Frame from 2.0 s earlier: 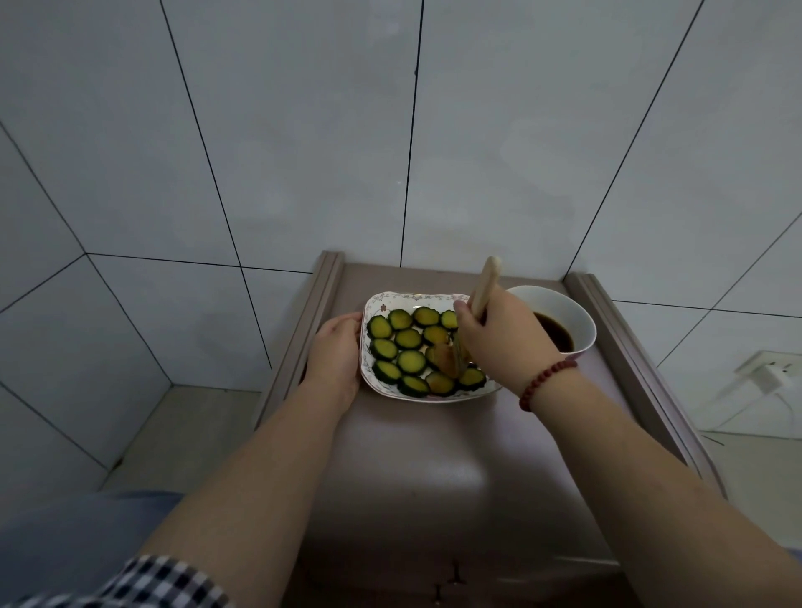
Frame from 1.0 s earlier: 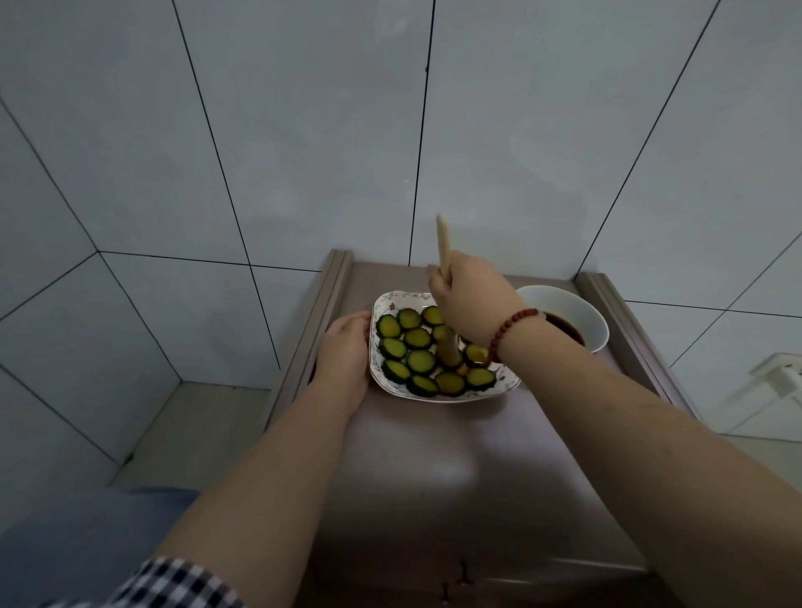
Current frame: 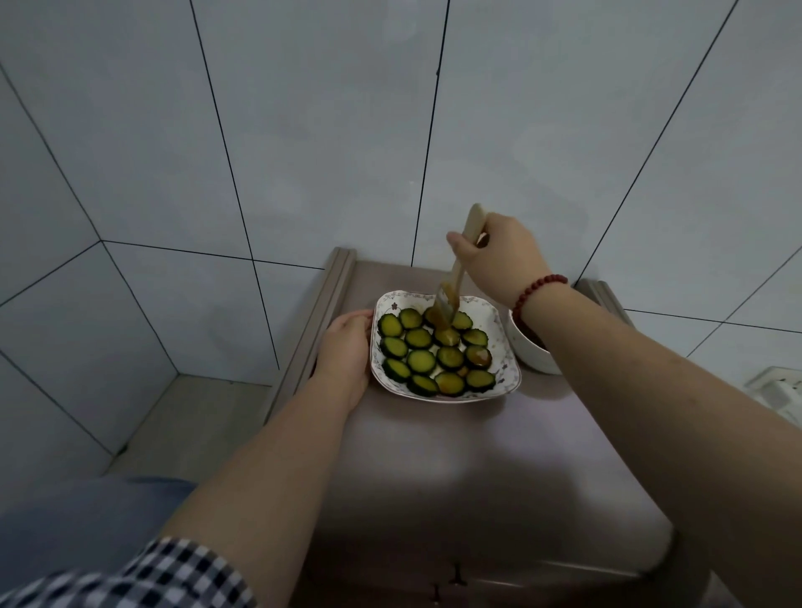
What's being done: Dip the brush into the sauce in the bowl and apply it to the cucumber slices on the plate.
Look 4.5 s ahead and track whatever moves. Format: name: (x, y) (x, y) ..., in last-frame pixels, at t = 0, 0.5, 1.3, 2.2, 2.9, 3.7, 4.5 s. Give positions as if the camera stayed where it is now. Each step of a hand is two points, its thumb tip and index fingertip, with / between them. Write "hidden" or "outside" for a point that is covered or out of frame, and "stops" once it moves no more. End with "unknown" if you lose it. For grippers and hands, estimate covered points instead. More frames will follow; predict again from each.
wooden-handled basting brush: (459, 267) (435, 257) (489, 274) (497, 300) (593, 295) (534, 276) (441, 314)
right hand: (450, 228)/(466, 245) (427, 223)/(436, 242) (485, 233)/(496, 261) (495, 269)/(507, 294) (603, 256)/(602, 279) (552, 230)/(554, 258) (448, 271)/(457, 303)

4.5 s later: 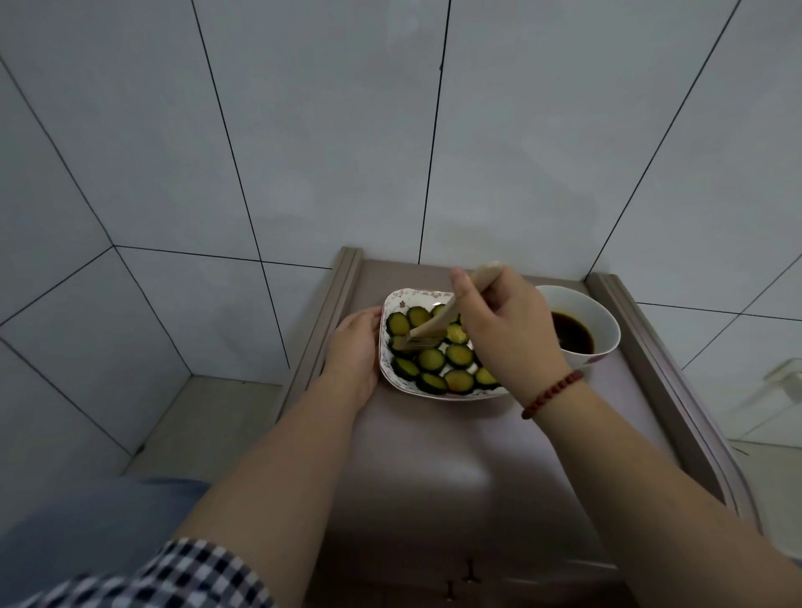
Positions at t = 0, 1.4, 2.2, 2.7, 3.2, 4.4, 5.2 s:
wooden-handled basting brush: (449, 312) (582, 265) (615, 310) (504, 337) (488, 331) (473, 341) (536, 331)
right hand: (455, 269)/(465, 301) (601, 229)/(599, 259) (635, 263)/(634, 284) (525, 278)/(530, 321) (509, 273)/(506, 314) (473, 305)/(484, 333) (532, 280)/(544, 308)

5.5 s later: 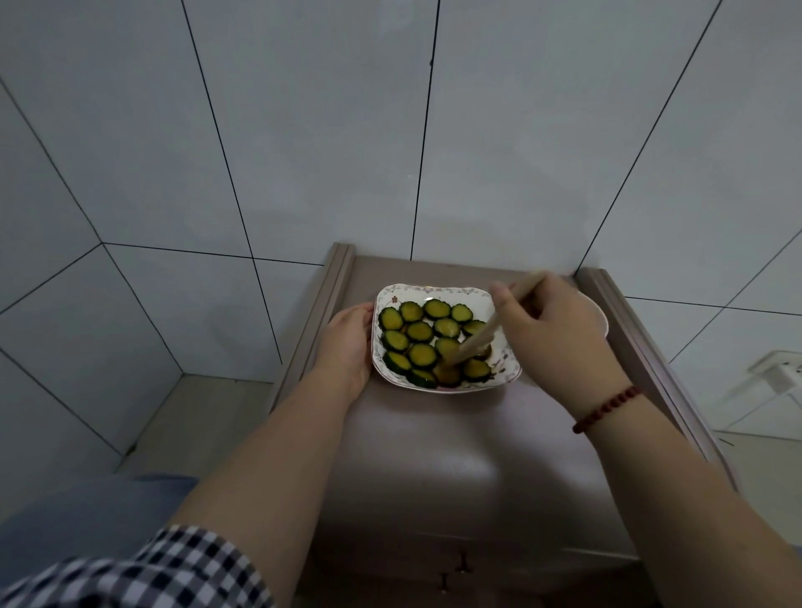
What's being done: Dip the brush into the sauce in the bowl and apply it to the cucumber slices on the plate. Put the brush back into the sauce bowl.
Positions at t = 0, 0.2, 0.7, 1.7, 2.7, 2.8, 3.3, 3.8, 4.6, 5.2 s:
wooden-handled basting brush: (494, 323) (483, 300) (471, 306) (472, 348) (491, 340) (506, 328) (528, 323) (511, 318) (617, 301) (611, 339)
left hand: (377, 319)/(389, 312) (376, 320)/(393, 311) (378, 319)/(393, 314) (380, 318)/(398, 313) (380, 318)/(398, 312) (379, 317)/(397, 312) (379, 319)/(396, 312) (380, 316)/(398, 312) (380, 319)/(398, 314) (381, 297)/(382, 298)
right hand: (496, 278)/(506, 304) (484, 281)/(487, 293) (477, 289)/(479, 300) (497, 309)/(491, 345) (521, 281)/(526, 342) (534, 274)/(531, 331) (548, 280)/(552, 317) (523, 277)/(524, 310) (656, 275)/(639, 300) (649, 321)/(633, 336)

